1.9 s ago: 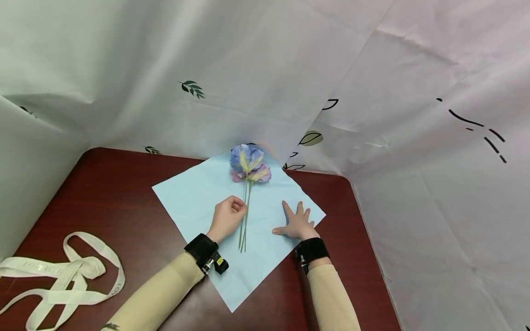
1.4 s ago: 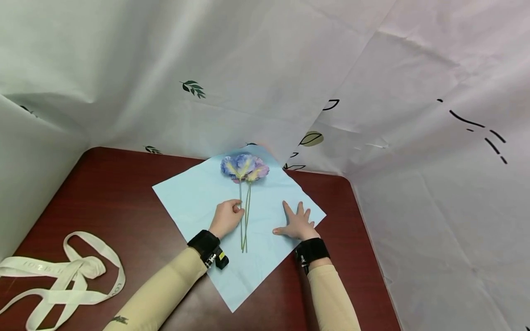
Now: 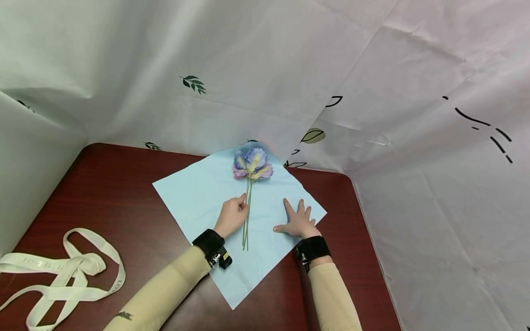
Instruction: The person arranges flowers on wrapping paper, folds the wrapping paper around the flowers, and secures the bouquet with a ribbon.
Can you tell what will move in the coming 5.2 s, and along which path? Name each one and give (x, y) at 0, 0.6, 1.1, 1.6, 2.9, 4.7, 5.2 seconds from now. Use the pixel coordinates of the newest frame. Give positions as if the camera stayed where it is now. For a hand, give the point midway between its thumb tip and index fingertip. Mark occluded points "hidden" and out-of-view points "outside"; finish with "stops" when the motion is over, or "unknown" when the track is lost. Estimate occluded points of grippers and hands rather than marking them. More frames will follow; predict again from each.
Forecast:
blue artificial flower: (249, 165) (243, 164) (235, 166) (239, 155) (237, 170) (232, 176) (232, 176)
left hand: (247, 200) (246, 199) (240, 199) (243, 193) (246, 206) (206, 259) (204, 258)
right hand: (281, 215) (282, 214) (281, 214) (281, 214) (282, 214) (280, 259) (280, 261)

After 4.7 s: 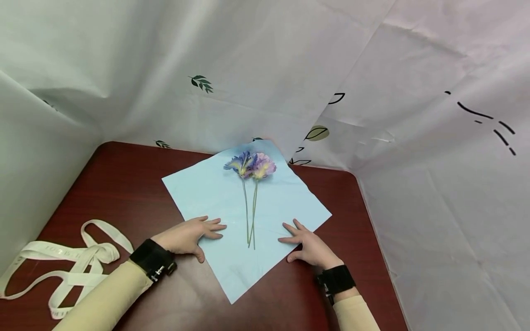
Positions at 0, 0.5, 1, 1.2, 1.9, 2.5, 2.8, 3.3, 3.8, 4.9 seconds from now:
left hand: (213, 251) (212, 250) (211, 237) (211, 239) (205, 242) (198, 235) (197, 231) (197, 216) (233, 253) (233, 253)
right hand: (284, 253) (285, 255) (286, 257) (287, 258) (286, 252) (288, 257) (291, 260) (290, 256) (293, 254) (258, 254)

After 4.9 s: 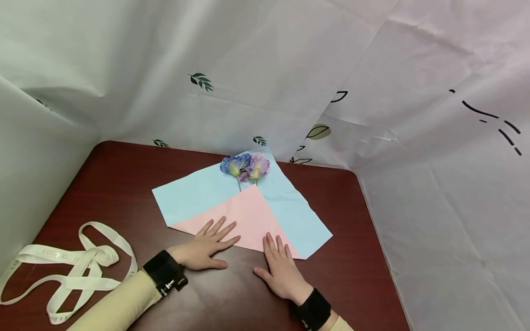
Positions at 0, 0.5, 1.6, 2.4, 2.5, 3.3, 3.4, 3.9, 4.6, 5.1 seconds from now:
left hand: (235, 254) (219, 243) (237, 255) (218, 254) (213, 253) (188, 245) (184, 244) (178, 247) stops
right hand: (259, 255) (274, 247) (241, 256) (275, 260) (280, 260) (304, 261) (304, 262) (305, 253) (257, 256) (241, 257)

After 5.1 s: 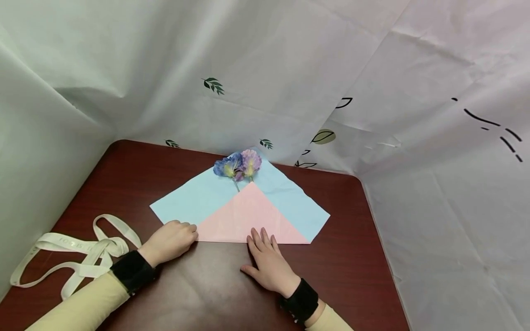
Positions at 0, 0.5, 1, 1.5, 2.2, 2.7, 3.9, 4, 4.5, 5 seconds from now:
left hand: (188, 241) (198, 244) (225, 233) (246, 223) (221, 189) (240, 216) (224, 208) (228, 209) (240, 221) (236, 213)
right hand: (245, 255) (239, 257) (239, 262) (239, 257) (238, 257) (238, 250) (228, 254) (227, 255) (229, 257) (248, 249)

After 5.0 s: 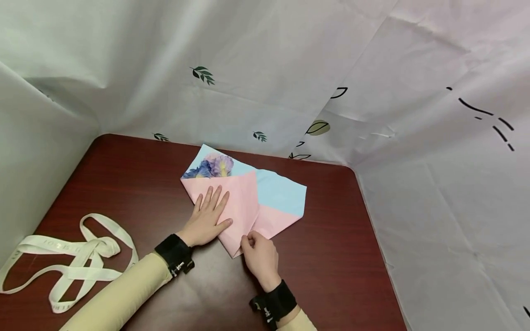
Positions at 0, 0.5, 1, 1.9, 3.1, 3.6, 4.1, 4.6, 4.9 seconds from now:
left hand: (230, 208) (240, 218) (248, 232) (246, 237) (214, 206) (228, 210) (246, 203) (250, 208) (249, 212)
right hand: (244, 244) (251, 235) (255, 232) (241, 232) (244, 233) (248, 213) (247, 214) (248, 214) (264, 212)

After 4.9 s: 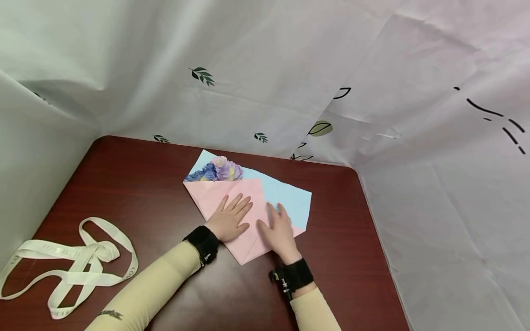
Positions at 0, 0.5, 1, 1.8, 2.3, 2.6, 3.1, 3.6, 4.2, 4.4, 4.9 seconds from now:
blue and pink wrapping paper: (240, 207) (241, 207) (241, 207) (240, 207) (239, 207) (238, 207) (231, 208) (231, 208) (228, 209) (227, 209) (223, 209)
right hand: (265, 214) (315, 226) (313, 229) (282, 231) (278, 231) (273, 232) (259, 244) (255, 248) (253, 246) (249, 249) (255, 249)

